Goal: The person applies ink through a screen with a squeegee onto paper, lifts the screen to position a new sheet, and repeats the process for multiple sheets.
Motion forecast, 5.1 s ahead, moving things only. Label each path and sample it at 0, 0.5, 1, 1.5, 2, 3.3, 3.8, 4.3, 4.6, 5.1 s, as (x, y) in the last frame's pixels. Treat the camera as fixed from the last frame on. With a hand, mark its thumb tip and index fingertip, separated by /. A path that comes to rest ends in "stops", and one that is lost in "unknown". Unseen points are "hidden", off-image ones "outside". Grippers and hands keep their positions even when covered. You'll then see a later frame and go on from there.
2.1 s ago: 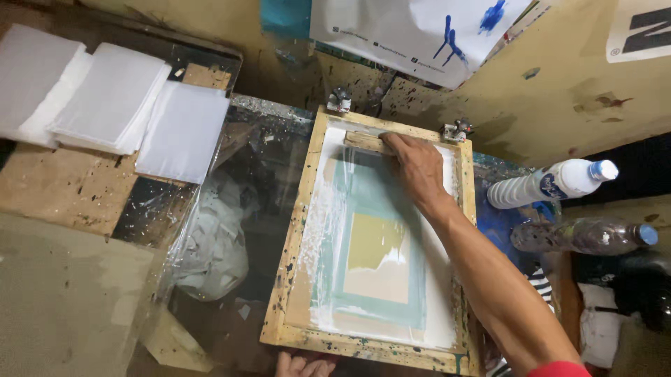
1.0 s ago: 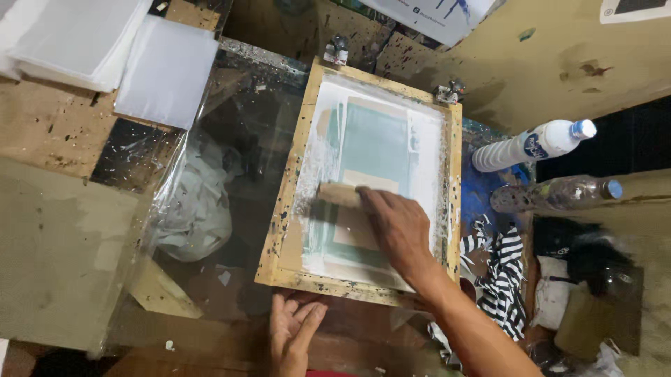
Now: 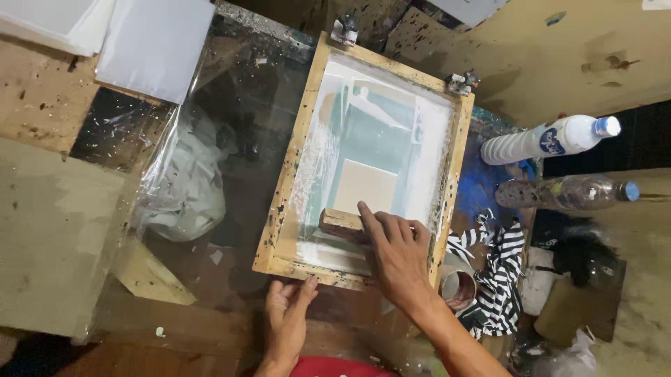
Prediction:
wooden squeegee: (359, 227) (372, 153) (363, 229) (367, 185) (387, 150) outside outside outside outside (433, 240)
wooden screen printing frame: (369, 162) (370, 165) (369, 163) (369, 164) (373, 171) (428, 91) (436, 98) (433, 106) (431, 121) (395, 161)
clear sheet with white printed square: hidden hidden hidden hidden hidden (367, 198) (363, 201) (238, 205) (161, 214) (161, 214)
left hand: (311, 288)/(304, 290) (313, 289)/(306, 280) (314, 288)/(308, 284) (314, 290)/(306, 278) (310, 299)/(295, 306) (353, 141)/(354, 143) (350, 147)/(349, 154) (194, 159)/(197, 152) (100, 177)/(86, 147) (317, 321)/(301, 285)
right hand: (379, 256)/(364, 212) (380, 185)/(378, 143) (383, 260)/(367, 219) (376, 215)/(372, 177) (389, 180)/(398, 138) (666, 59)/outside (638, 66)/outside (618, 75)/outside (632, 133)/outside (430, 262)/(466, 233)

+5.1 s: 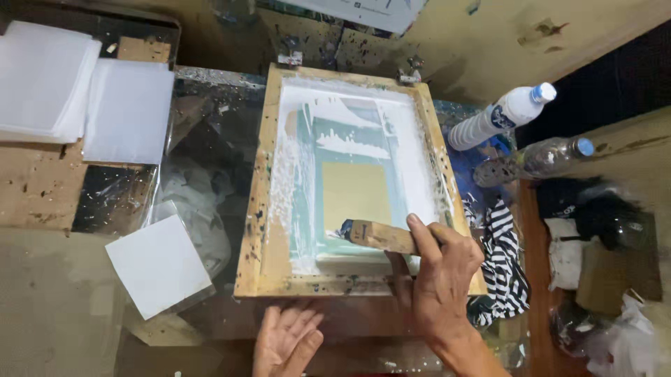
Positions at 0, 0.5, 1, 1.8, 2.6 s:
wooden squeegee: (393, 239) (348, 98) (343, 192) (336, 249) (338, 181)
wooden screen printing frame: (354, 173) (349, 189) (349, 180) (343, 178) (343, 182)
left hand: (314, 338)/(297, 307) (319, 332)/(296, 332) (316, 329)/(297, 332) (307, 309)/(302, 306) (308, 307)/(302, 298)
right hand: (397, 260)/(417, 226) (361, 124)/(350, 85) (367, 212)/(345, 180) (360, 268)/(338, 238) (349, 209)/(340, 171)

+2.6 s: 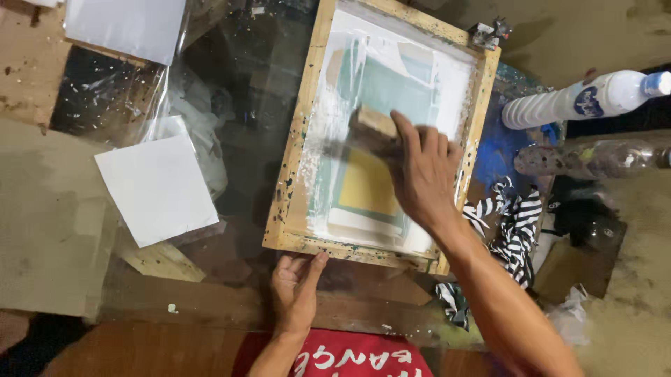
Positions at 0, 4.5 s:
left hand: (323, 262)/(316, 251) (406, 228)/(413, 206)

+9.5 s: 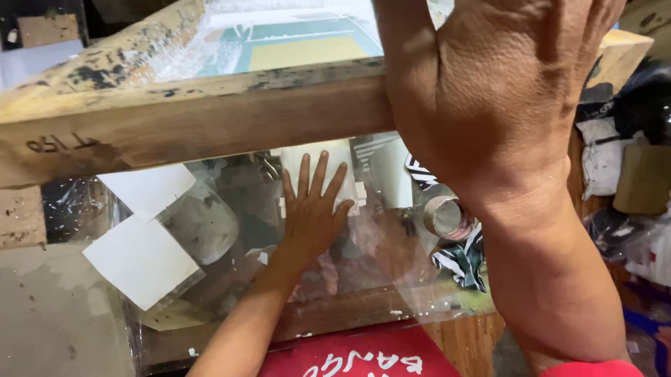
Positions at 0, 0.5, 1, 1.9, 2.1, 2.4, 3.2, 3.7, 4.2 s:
wooden squeegee: hidden hidden hidden hidden hidden (365, 165) (313, 199) (287, 94) (311, 181)
wooden screen printing frame: hidden hidden (315, 45) (308, 46) (308, 60) (267, 118) (321, 132) (308, 134) (312, 137)
clear plastic sheet: (318, 176) (319, 178) (321, 177) (322, 179) (329, 186) hidden hidden hidden hidden
left hand: (352, 208)/(346, 171) (351, 205)/(346, 170) (347, 196)/(340, 163) (343, 194)/(338, 161) (337, 199)/(325, 175) (314, 274)/(295, 256) (320, 303)/(302, 288) (313, 304)/(300, 277) (303, 280)/(305, 274)

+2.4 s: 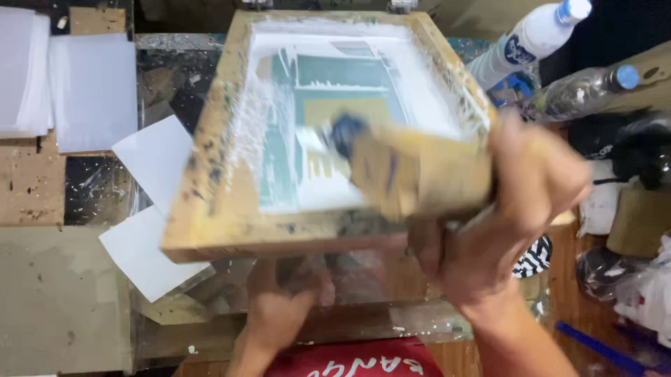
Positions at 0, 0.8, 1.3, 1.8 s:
wooden squeegee: (425, 173) (337, 205) (320, 103) (333, 188)
wooden screen printing frame: (341, 120) (343, 142) (332, 143) (334, 147)
left hand: (326, 278)/(308, 258) (324, 309)/(306, 293) (319, 308)/(307, 282) (309, 285)/(311, 278)
right hand: (423, 202)/(523, 137) (361, 236)/(339, 186) (346, 129)/(323, 89) (345, 213)/(333, 168)

